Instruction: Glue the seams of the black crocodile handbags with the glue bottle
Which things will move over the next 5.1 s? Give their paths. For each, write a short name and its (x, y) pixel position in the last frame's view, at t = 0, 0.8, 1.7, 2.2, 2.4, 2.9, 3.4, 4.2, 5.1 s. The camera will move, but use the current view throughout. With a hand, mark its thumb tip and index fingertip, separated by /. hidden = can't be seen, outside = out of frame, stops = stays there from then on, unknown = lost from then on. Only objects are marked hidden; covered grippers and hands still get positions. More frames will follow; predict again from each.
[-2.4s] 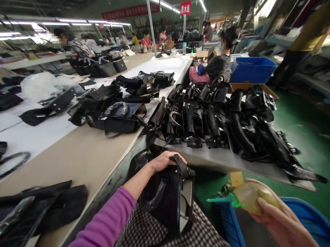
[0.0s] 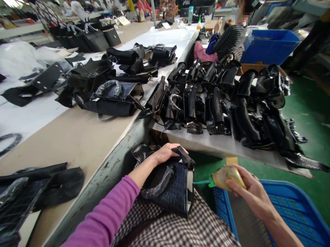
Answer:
yellow glue bottle with green nozzle: (228, 178) (230, 179) (227, 178) (231, 183) (229, 190) (252, 182) (235, 183) (232, 184) (234, 186)
black crocodile handbag: (168, 182) (168, 182) (167, 182) (167, 182) (167, 183) (173, 153) (170, 157) (168, 159) (167, 161)
left hand: (183, 157)/(188, 154) (183, 157)/(187, 154) (183, 157)/(188, 154) (182, 157)/(187, 154) (183, 157)/(187, 154) (176, 146)/(185, 142) (179, 160)/(188, 156) (178, 168)/(188, 162) (178, 171)/(188, 165)
right hand: (227, 177)/(228, 168) (230, 179)/(234, 171) (226, 178)/(229, 170) (230, 184)/(231, 174) (229, 189)/(229, 177) (254, 181)/(251, 174) (236, 186)/(240, 175) (233, 185)/(234, 175) (233, 189)/(239, 177)

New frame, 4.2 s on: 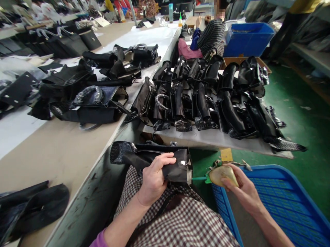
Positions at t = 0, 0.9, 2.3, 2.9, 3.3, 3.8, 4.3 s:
yellow glue bottle with green nozzle: (223, 176) (224, 178) (234, 183) (230, 184) (227, 189) (227, 193) (229, 203)
black crocodile handbag: (155, 162) (154, 164) (152, 180) (149, 189) stops
left hand: (166, 169)/(175, 162) (166, 173)/(175, 166) (164, 196)/(172, 186) (163, 208)/(170, 198) (164, 212)/(170, 203) stops
right hand: (223, 178)/(224, 167) (224, 181)/(229, 169) (233, 184)/(237, 174) (230, 183)/(231, 176) (227, 191)/(232, 180) (227, 193)/(231, 183) (228, 201)/(226, 192)

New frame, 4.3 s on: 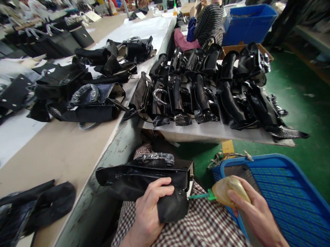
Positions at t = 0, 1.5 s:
yellow glue bottle with green nozzle: (229, 191) (228, 183)
right hand: (228, 190)/(227, 181) (228, 181)/(230, 176)

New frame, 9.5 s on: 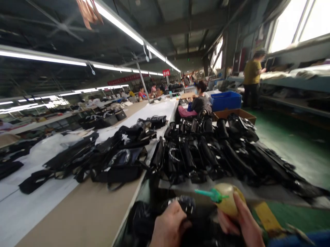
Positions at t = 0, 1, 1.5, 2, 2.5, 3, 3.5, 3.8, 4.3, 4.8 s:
yellow glue bottle with green nozzle: hidden (234, 200) (234, 201) (235, 201) (236, 202) (225, 191) (191, 186) (201, 181) (271, 226) (271, 232)
black crocodile handbag: hidden outside outside outside outside outside outside outside outside (191, 238)

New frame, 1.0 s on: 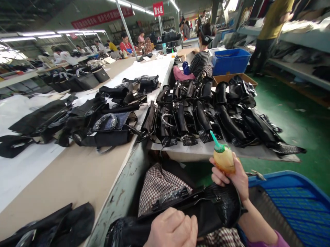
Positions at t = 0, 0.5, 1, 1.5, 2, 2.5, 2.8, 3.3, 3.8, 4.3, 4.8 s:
yellow glue bottle with green nozzle: (224, 158) (223, 159) (224, 159) (224, 160) (218, 153) (182, 149) (194, 144) (251, 176) (250, 181) (235, 170) (235, 163)
black crocodile handbag: (180, 216) (179, 217) (181, 215) (179, 208) (177, 212) (183, 214) (176, 210) (161, 199) (178, 186) stops
left hand: (191, 218)/(197, 223) (184, 199)/(182, 198) (189, 202)/(189, 205) (176, 198)/(181, 202) (186, 201)/(181, 192) (192, 202)/(199, 200) (169, 192)/(176, 187) (162, 164)/(165, 160) (187, 155)/(191, 156) stops
right hand: (232, 154)/(213, 159) (231, 154)/(213, 160) (231, 154)/(215, 160) (233, 154)/(215, 160) (225, 146)/(210, 158) (187, 142)/(184, 148) (199, 139)/(189, 141) (255, 175)/(245, 163) (249, 184)/(247, 166) (235, 174)/(233, 156) (227, 167)/(225, 150)

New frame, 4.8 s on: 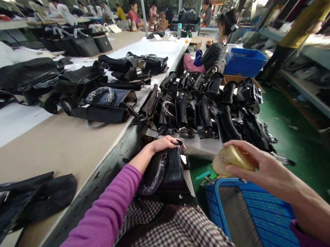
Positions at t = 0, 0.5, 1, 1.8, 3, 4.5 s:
yellow glue bottle with green nozzle: (232, 163) (233, 166) (227, 167) (231, 167) (230, 171) (234, 181)
right hand: (224, 165)/(224, 148) (226, 170)/(224, 150) (225, 169)/(227, 155) (230, 170)/(231, 155) (229, 172)/(230, 159) (235, 182)/(234, 168)

